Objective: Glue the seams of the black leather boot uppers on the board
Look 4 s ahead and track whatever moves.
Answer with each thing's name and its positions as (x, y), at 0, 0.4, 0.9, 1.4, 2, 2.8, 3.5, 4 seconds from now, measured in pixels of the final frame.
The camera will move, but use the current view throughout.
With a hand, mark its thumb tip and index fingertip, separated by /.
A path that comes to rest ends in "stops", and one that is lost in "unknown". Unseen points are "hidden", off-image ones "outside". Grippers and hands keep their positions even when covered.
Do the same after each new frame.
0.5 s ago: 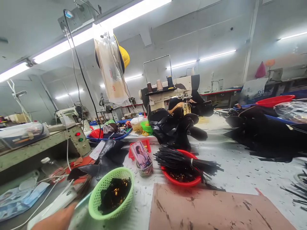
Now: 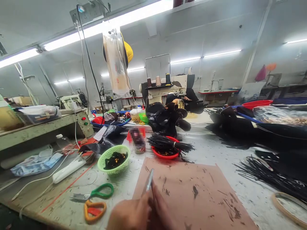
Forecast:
smartphone: (150, 180) (163, 184) (163, 193) (161, 193) (161, 192) (161, 193) (161, 193) (158, 190)
left hand: (142, 207)/(149, 191) (149, 220)/(156, 208) outside/(161, 211) (141, 204)/(140, 180) (147, 225)/(149, 195) (147, 224)/(149, 194) outside/(145, 192) (166, 223)/(140, 183)

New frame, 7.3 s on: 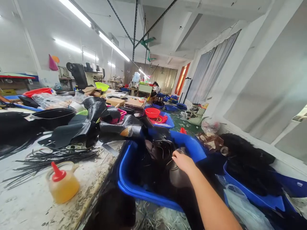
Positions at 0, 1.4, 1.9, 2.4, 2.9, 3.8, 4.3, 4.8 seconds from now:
glue bottle with red nozzle: (64, 185) (64, 185) (64, 185) (64, 185) (64, 185) (64, 185) (64, 185) (70, 198)

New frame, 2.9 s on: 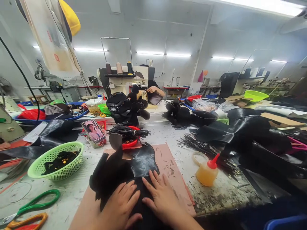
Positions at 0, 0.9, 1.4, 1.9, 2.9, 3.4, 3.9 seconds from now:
black leather boot upper: (126, 179) (127, 181) (128, 180) (128, 179) (130, 173) (130, 173) hidden
glue bottle with red nozzle: (207, 173) (207, 173) (207, 173) (211, 168) (175, 141) stops
left hand: (141, 222)/(142, 194) (112, 204)/(121, 196) (156, 170)/(156, 159) (156, 170)/(157, 161) (153, 190)/(155, 160) (154, 190)/(155, 160) unknown
right hand: (142, 199)/(142, 178) (138, 203)/(143, 178) outside/(147, 222) (200, 166)/(193, 166) (173, 142)/(177, 140) stops

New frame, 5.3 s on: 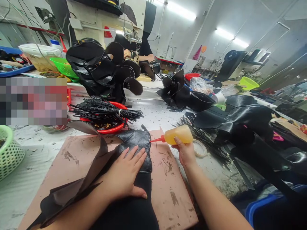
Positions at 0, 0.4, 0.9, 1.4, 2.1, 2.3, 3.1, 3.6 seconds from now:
black leather boot upper: (109, 179) (109, 181) (111, 184) (112, 186) (112, 188) (111, 188) (111, 186) (111, 183)
glue bottle with red nozzle: (177, 135) (177, 139) (180, 146) (186, 158) (188, 170) (190, 175) (202, 200) (216, 223)
left hand: (146, 198)/(145, 154) (147, 199)/(146, 154) (147, 199)/(146, 155) (145, 206)/(146, 155) (145, 208)/(147, 155) (143, 211)/(147, 154) (146, 209)/(148, 155) (145, 207)/(147, 154)
right hand: (175, 137)/(176, 134) (174, 140)/(176, 137) (177, 148)/(179, 144) (184, 160)/(185, 153) (187, 173)/(186, 164) (189, 179)/(189, 169) (201, 208)/(198, 191) outside/(210, 210)

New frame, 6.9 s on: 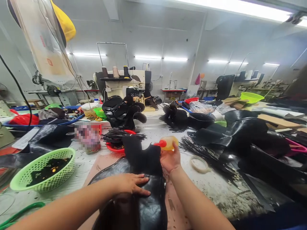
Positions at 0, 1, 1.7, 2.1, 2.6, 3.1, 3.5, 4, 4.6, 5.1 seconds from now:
black leather boot upper: (132, 188) (133, 181) (131, 178) (131, 179) (131, 178) (131, 180) (130, 181) (130, 182) (130, 183) (131, 185)
glue bottle with red nozzle: (168, 144) (193, 156) (187, 149) (186, 149) (185, 149) (185, 152) (186, 156) (189, 164) (192, 169) (191, 177)
left hand: (131, 200)/(149, 194) (158, 193)/(159, 161) (158, 194)/(159, 159) stops
right hand: (173, 141)/(165, 140) (191, 156)/(192, 153) (183, 149)/(186, 149) (182, 149)/(185, 149) (183, 149)/(186, 148) (182, 151)/(184, 151) (183, 156)/(186, 155) (186, 164)/(189, 162) (188, 170)/(193, 164) (187, 178)/(191, 170)

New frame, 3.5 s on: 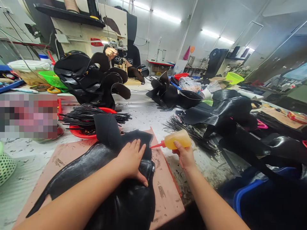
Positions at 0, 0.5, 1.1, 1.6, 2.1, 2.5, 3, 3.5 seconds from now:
glue bottle with red nozzle: (177, 141) (181, 150) (184, 156) (184, 165) (185, 171) (190, 179) (194, 189) (191, 179)
right hand: (175, 141)/(176, 139) (179, 151)/(179, 147) (181, 158)/(183, 149) (181, 168)/(182, 156) (183, 176)/(183, 162) (187, 183)/(186, 171) (191, 196)/(189, 181) (185, 185)/(191, 171)

